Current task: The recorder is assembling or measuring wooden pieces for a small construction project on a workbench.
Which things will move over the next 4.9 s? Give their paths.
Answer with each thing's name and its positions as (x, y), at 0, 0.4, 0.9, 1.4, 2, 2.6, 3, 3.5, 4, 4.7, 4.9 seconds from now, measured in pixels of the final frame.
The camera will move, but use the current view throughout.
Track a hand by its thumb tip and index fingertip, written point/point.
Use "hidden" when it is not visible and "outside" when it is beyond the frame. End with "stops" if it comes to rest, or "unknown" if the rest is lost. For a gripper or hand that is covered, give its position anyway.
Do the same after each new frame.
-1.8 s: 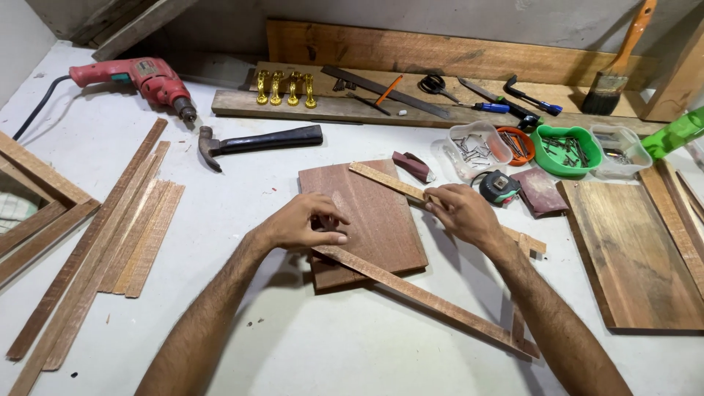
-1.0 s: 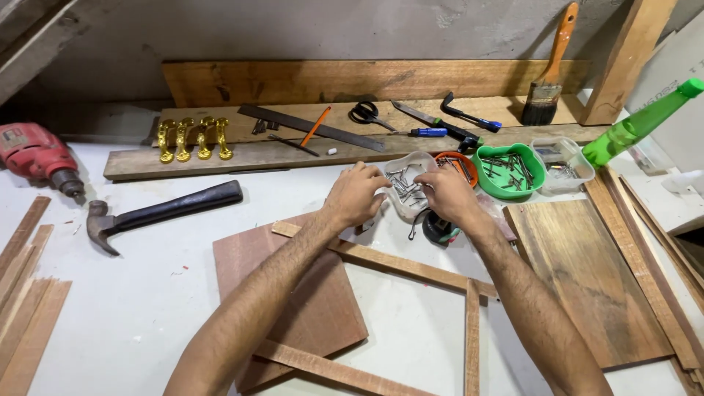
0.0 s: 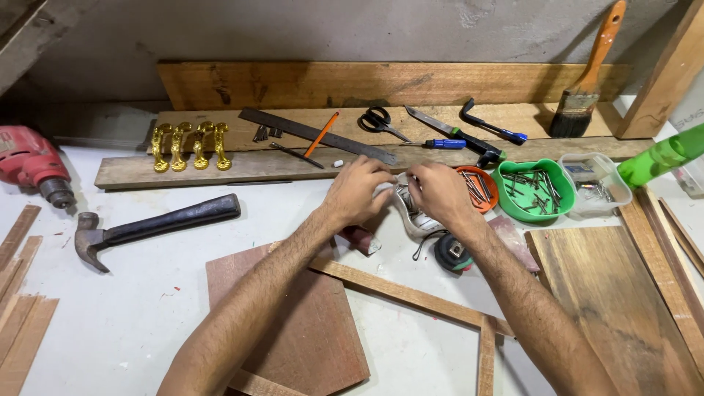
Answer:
steel ruler: (318, 135) (318, 135) (318, 135) (310, 136) (312, 137) (310, 166) (261, 298) (247, 337) (233, 329) (205, 362) (193, 393)
orange pencil: (321, 134) (321, 134) (321, 134) (328, 139) (342, 129) (353, 152) (319, 302) (334, 233) (319, 223) (307, 219) (305, 220)
U-shaped wooden frame: (456, 312) (456, 312) (456, 312) (456, 312) (456, 312) (456, 312) (456, 312) (451, 304) (440, 297) (429, 297) (429, 297)
left hand: (392, 197)/(394, 186) (300, 153)/(305, 147) (293, 162)/(294, 153) (291, 162)/(293, 152) (291, 166)/(295, 158) (249, 193)/(251, 188) (274, 275)/(252, 234) (264, 329)/(243, 287) (252, 320)/(234, 290) (237, 337)/(224, 305) (228, 333)/(225, 303)
right hand: (411, 182)/(412, 178) (335, 166)/(330, 157) (314, 166)/(312, 158) (314, 155)/(312, 143) (338, 147)/(345, 131) (324, 177)/(327, 157) (267, 321)/(273, 314) (308, 264)/(317, 243) (296, 251)/(304, 233) (283, 243)/(285, 229) (282, 242)/(283, 229)

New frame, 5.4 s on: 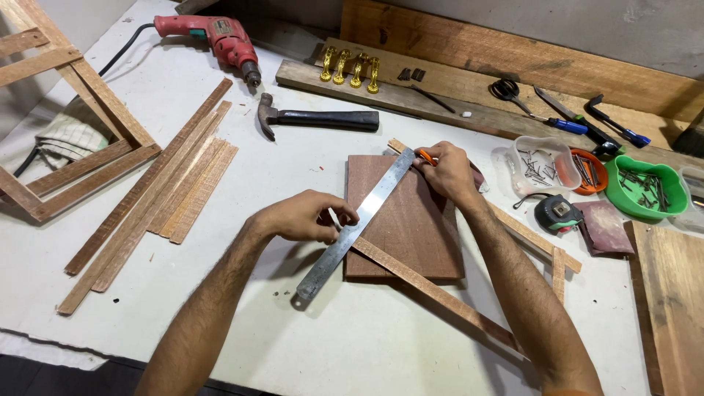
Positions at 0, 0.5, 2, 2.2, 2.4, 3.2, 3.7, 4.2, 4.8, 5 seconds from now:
steel ruler: (354, 228) (360, 226) (355, 203) stops
orange pencil: (426, 157) (429, 158) (318, 172) (351, 169) (422, 178) (447, 151) (444, 150) (446, 153) (471, 146) (469, 135)
short wooden strip: (205, 195) (205, 195) (250, 210) (298, 212) (368, 207) (401, 199) (396, 198) stops
left hand: (338, 238)/(357, 219) (356, 256)/(370, 215) (264, 180)/(253, 175) (317, 179)/(301, 172) (393, 180)/(375, 170) (402, 179)/(402, 166) (408, 178)/(405, 164) (411, 195)/(406, 166) (409, 197)/(414, 167) (407, 198)/(417, 171)
right hand: (416, 164)/(417, 154) (417, 162)/(420, 153) (302, 181)/(305, 169) (324, 165)/(326, 161) (396, 159)/(394, 148) (430, 158)/(433, 156) (429, 157)/(431, 158) (432, 157)/(432, 157) (468, 115)/(456, 136) (481, 107)/(459, 137)

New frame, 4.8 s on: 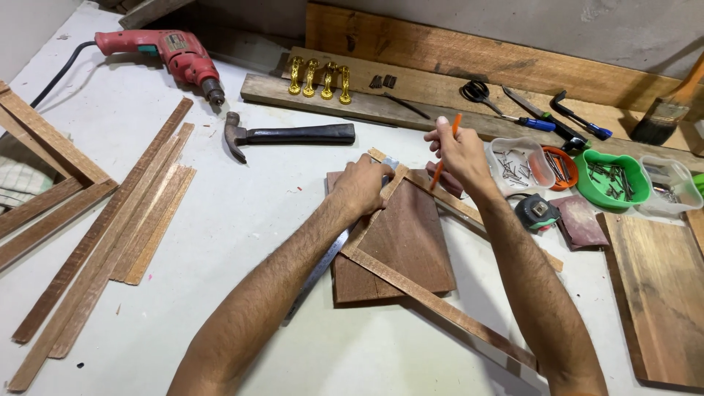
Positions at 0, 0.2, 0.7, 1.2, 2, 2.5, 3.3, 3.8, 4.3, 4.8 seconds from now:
orange pencil: (445, 152) (442, 142) (450, 156) (416, 119) (447, 141) (447, 162) (445, 155) (443, 155) (430, 181) (440, 164)
left hand: (387, 209)/(390, 176) (384, 210)/(393, 181) (381, 206)/(388, 185) (382, 192)/(380, 187) (379, 198)/(396, 174) (388, 200)/(389, 179) (381, 197)/(384, 185) stops
right hand: (440, 121)/(430, 143) (453, 113)/(432, 144) (432, 151)/(422, 149) (397, 126)/(393, 134) (427, 129)/(419, 130) (423, 161)/(423, 169) (422, 153)/(421, 166) (422, 150)/(420, 164) (410, 165)/(416, 171) (420, 156)/(419, 167)

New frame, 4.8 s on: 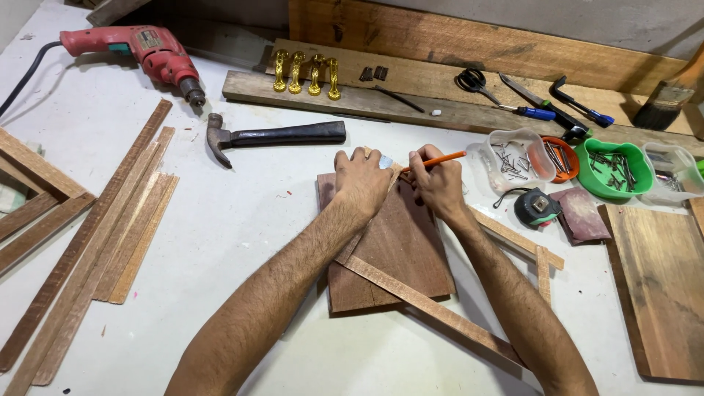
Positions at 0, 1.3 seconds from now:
orange pencil: (435, 162) (394, 233)
short wooden strip: (368, 218) (378, 203)
left hand: (375, 198)/(377, 185) (350, 243)/(368, 210)
right hand: (413, 154)/(413, 165) (365, 253)/(370, 248)

